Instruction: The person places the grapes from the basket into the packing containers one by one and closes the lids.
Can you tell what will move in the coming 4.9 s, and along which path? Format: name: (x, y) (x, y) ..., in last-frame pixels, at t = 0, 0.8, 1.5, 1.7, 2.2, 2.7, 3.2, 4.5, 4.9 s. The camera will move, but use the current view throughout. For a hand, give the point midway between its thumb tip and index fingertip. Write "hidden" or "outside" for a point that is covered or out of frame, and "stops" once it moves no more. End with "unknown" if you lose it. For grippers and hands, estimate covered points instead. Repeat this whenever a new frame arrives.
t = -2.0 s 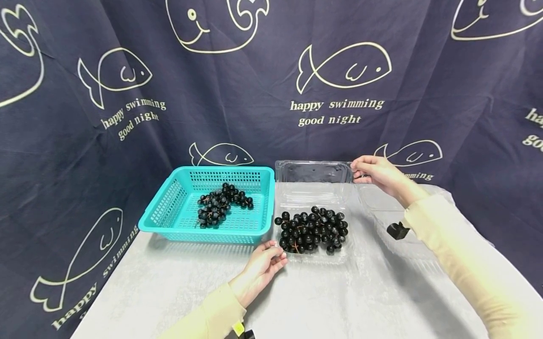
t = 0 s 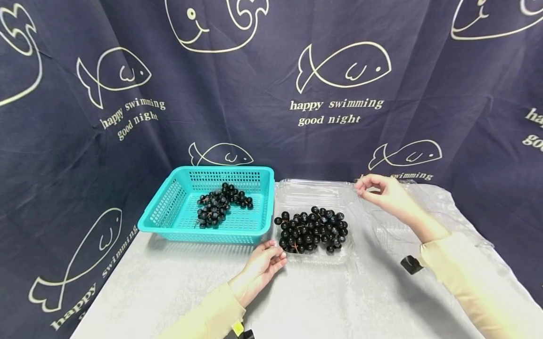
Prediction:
left hand: (285, 248) (285, 247) (285, 247) (285, 248) (285, 247) (281, 244) (279, 237) (280, 234) (279, 229)
right hand: (363, 191) (365, 208) (367, 223) (366, 227) (366, 236) (366, 243) (365, 248) (365, 235) (364, 235)

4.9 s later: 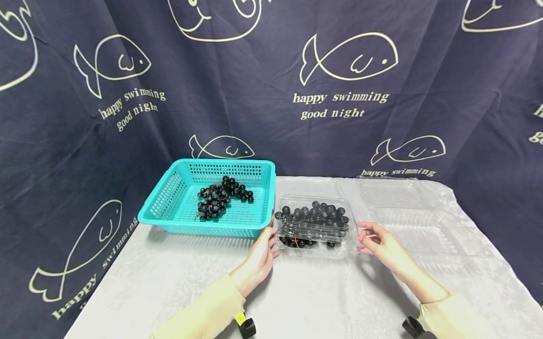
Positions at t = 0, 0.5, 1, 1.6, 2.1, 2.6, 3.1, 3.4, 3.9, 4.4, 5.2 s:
left hand: (280, 224) (283, 226) (283, 229) (281, 234) (286, 244) (287, 246) (286, 245) (286, 245) (288, 245) (287, 244) (279, 248)
right hand: (365, 232) (364, 234) (364, 236) (363, 237) (363, 242) (361, 247) (361, 247) (361, 248) (361, 248) (361, 247) (362, 236)

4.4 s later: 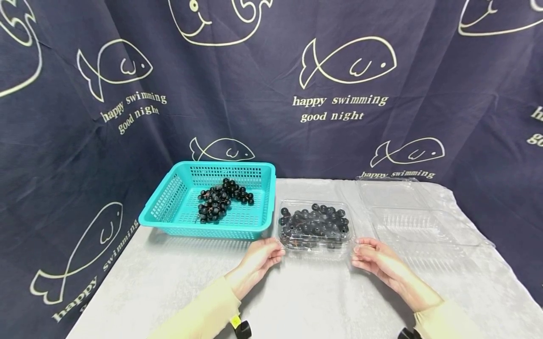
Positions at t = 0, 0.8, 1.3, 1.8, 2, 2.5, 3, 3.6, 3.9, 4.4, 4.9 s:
clear plastic clamshell container: (316, 229) (314, 229) (314, 229) (314, 229) (314, 229) (314, 229) (314, 229) (313, 224) (312, 218) (310, 208) (310, 200)
left hand: (287, 246) (279, 249) (276, 245) (265, 233) stops
right hand: (361, 249) (362, 238) (356, 237) (341, 243) (336, 245) (330, 246) (329, 245) (327, 238) (326, 232) (324, 221) (323, 212)

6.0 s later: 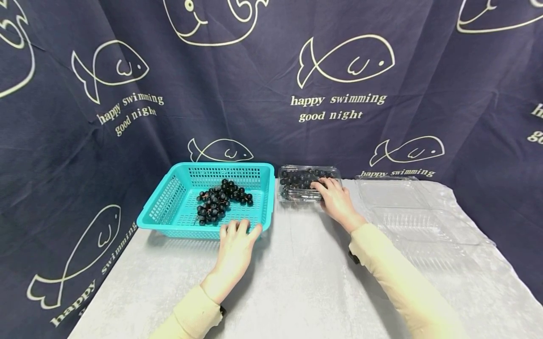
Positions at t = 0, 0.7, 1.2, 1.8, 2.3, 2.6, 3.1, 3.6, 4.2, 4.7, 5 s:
right hand: (323, 194) (322, 192) (322, 193) (338, 191) (367, 190) (382, 188) (401, 183) (423, 182) (444, 194) (456, 208) (461, 216)

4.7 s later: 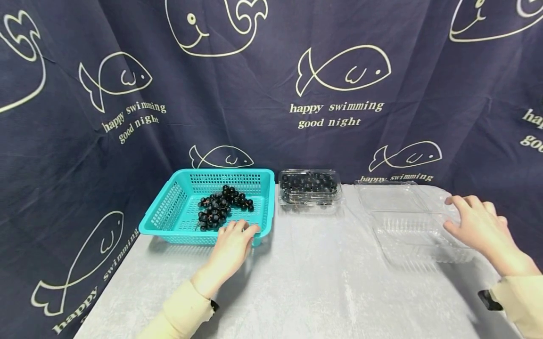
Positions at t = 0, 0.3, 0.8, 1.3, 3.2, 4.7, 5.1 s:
clear plastic clamshell container: (413, 221) (413, 221) (413, 221) (413, 221) (411, 226) (396, 225) (388, 216)
left hand: (261, 236) (256, 229) (239, 207) (228, 194) (229, 216) stops
right hand: (453, 211) (458, 219) (464, 229) (467, 235) (459, 247) (455, 238) (452, 232)

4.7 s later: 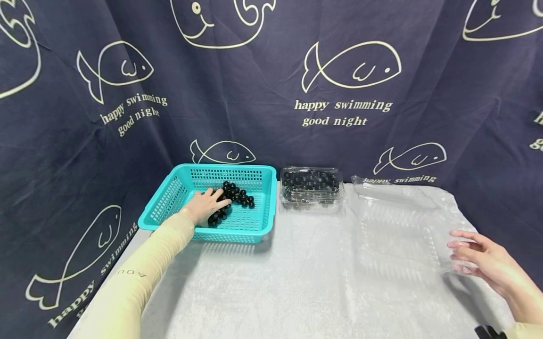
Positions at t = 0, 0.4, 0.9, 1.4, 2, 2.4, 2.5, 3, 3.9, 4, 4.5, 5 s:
clear plastic clamshell container: (400, 228) (394, 218) (380, 215) (360, 215) (341, 220) (335, 222) (334, 222) (330, 222) (324, 219) (324, 218) (321, 220) (319, 220)
bunch of dark grapes: (216, 208) (216, 207) (216, 207) (216, 206) (217, 205) (216, 205) (216, 205) (217, 201) (221, 195) (223, 194) (231, 192) (242, 188)
left hand: (224, 213) (226, 216) (228, 216) (229, 217) (228, 216) (226, 214) (226, 213) (227, 208) (234, 200) (236, 199) (243, 196) (253, 193)
right hand: (460, 242) (458, 236) (440, 230) (418, 228) (398, 232) (391, 237) (389, 239) (381, 243) (371, 244) (370, 244) (367, 244) (363, 243)

